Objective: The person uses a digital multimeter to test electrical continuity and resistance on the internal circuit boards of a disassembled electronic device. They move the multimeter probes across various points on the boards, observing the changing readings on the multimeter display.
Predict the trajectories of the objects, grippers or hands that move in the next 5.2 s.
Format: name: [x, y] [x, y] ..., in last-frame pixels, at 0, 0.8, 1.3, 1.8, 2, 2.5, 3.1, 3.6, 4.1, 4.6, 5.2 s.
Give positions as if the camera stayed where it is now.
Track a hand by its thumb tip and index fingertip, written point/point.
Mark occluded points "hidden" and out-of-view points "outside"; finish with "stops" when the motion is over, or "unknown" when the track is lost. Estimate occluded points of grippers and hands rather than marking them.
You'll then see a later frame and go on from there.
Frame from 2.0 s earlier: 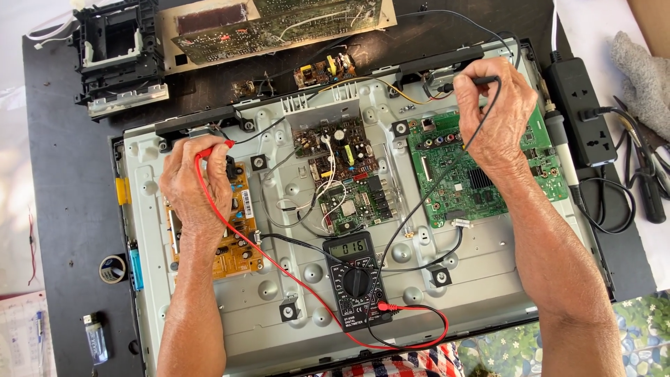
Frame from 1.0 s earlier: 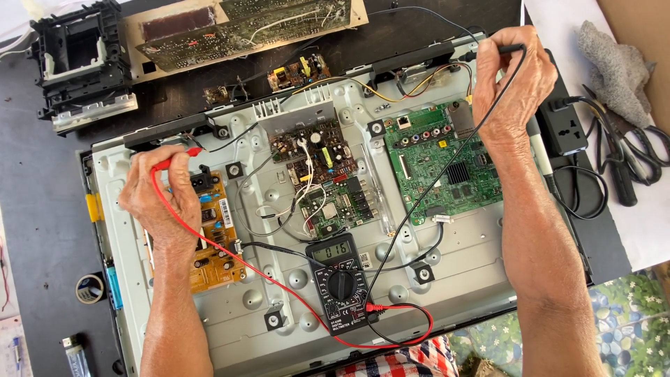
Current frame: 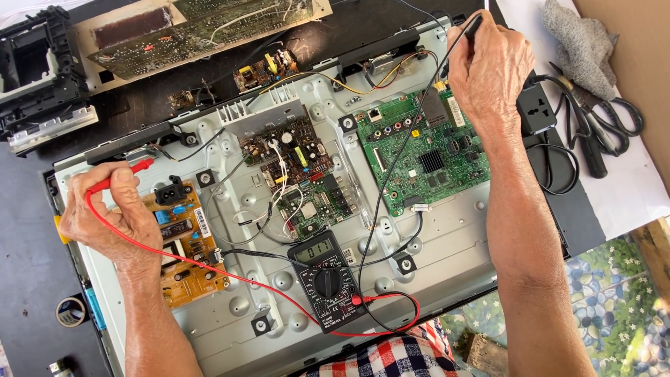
red multimeter probe: [118, 177] [68, 194] [148, 187] [161, 198] [162, 197] [160, 203] [165, 204] stops
black multimeter probe: [464, 40] [469, 35] [477, 32] [489, 27] [473, 35] [466, 41] [452, 45] [457, 40] [461, 40] stops
left hand: [113, 170]/[127, 171] [57, 188]/[77, 176] [148, 178]/[155, 179] [153, 192]/[162, 191] [155, 194]/[162, 190] [155, 199]/[161, 196] [163, 198]/[166, 193] stops
right hand: [460, 25]/[471, 48] [470, 15]/[477, 20] [465, 11]/[478, 23] [492, 4]/[494, 18] [474, 11]/[482, 43] [465, 20]/[466, 41] [447, 26]/[457, 25] [451, 19]/[460, 42] [456, 17]/[467, 40] stops

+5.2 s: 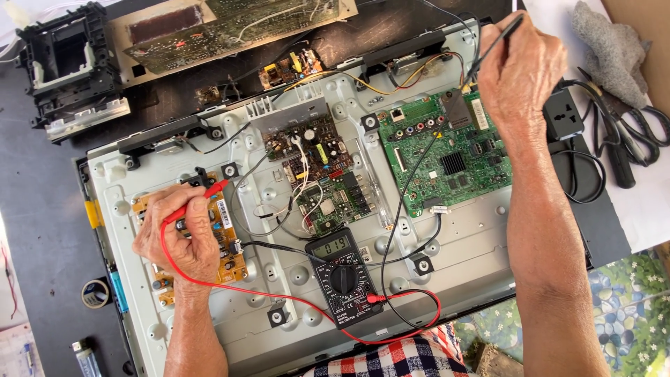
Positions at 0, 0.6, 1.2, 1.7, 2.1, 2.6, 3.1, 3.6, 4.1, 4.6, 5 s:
red multimeter probe: [197, 201] [195, 197] [208, 191] [199, 198] [200, 207] [212, 207] [222, 204] [247, 182] [257, 166] stops
black multimeter probe: [494, 45] [495, 42] [522, 42] [351, 153] [335, 153] [334, 150] [342, 152] [320, 157] [312, 153] stops
left hand: [193, 195]/[198, 192] [194, 188]/[197, 187] [219, 184]/[215, 182] [212, 189]/[209, 184] [216, 197]/[213, 197] [225, 199]/[223, 196] [235, 194]/[234, 190] [259, 178]/[256, 171] [268, 161]/[264, 154] stops
right hand: [494, 19]/[499, 48] [496, 19]/[507, 54] [538, 29]/[525, 27] [343, 159]/[332, 147] [337, 161]/[324, 146] [338, 159]/[322, 146] [353, 163]/[337, 147] [330, 174]/[313, 158] [331, 178]/[314, 163] stops

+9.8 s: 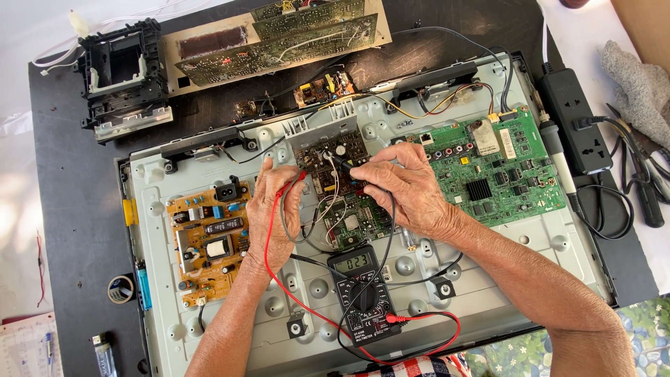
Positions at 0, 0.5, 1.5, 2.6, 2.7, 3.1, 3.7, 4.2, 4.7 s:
red multimeter probe: [291, 183] [275, 185] [305, 223] [301, 223] [302, 222] [304, 223] [303, 229] stops
black multimeter probe: [352, 167] [358, 166] [362, 176] [369, 188] [368, 188] [366, 190] [366, 240] [359, 244] [361, 244]
left hand: [302, 180]/[299, 174] [289, 180]/[285, 176] [320, 219]/[317, 210] [318, 216]/[314, 212] [317, 215]/[312, 212] [320, 216]/[313, 213] [320, 221]/[312, 221] stops
right hand: [367, 186]/[352, 172] [374, 181]/[360, 169] [379, 191]/[363, 176] [386, 204]/[372, 191] [388, 202]/[371, 191] [384, 202]/[368, 191] [373, 249]/[356, 242] [362, 251]/[348, 248] [365, 250]/[351, 247]

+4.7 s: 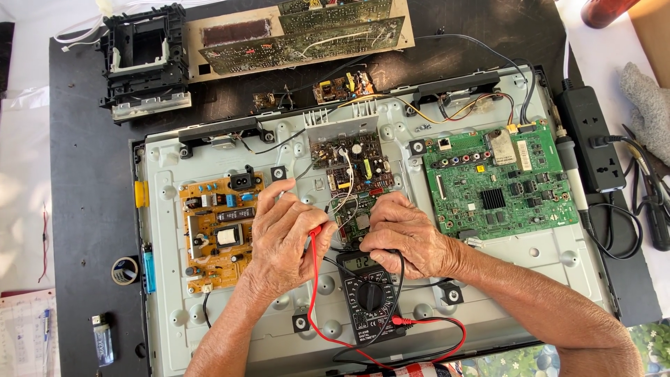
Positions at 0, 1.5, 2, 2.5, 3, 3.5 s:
black multimeter probe: [371, 247] [372, 250] [372, 249] [376, 247] [412, 207] [413, 192]
right hand: [375, 254]/[360, 250] [375, 256]/[362, 252] [377, 256]/[363, 253] [377, 253]/[364, 252] [416, 207]/[404, 210] [403, 188]/[403, 199]

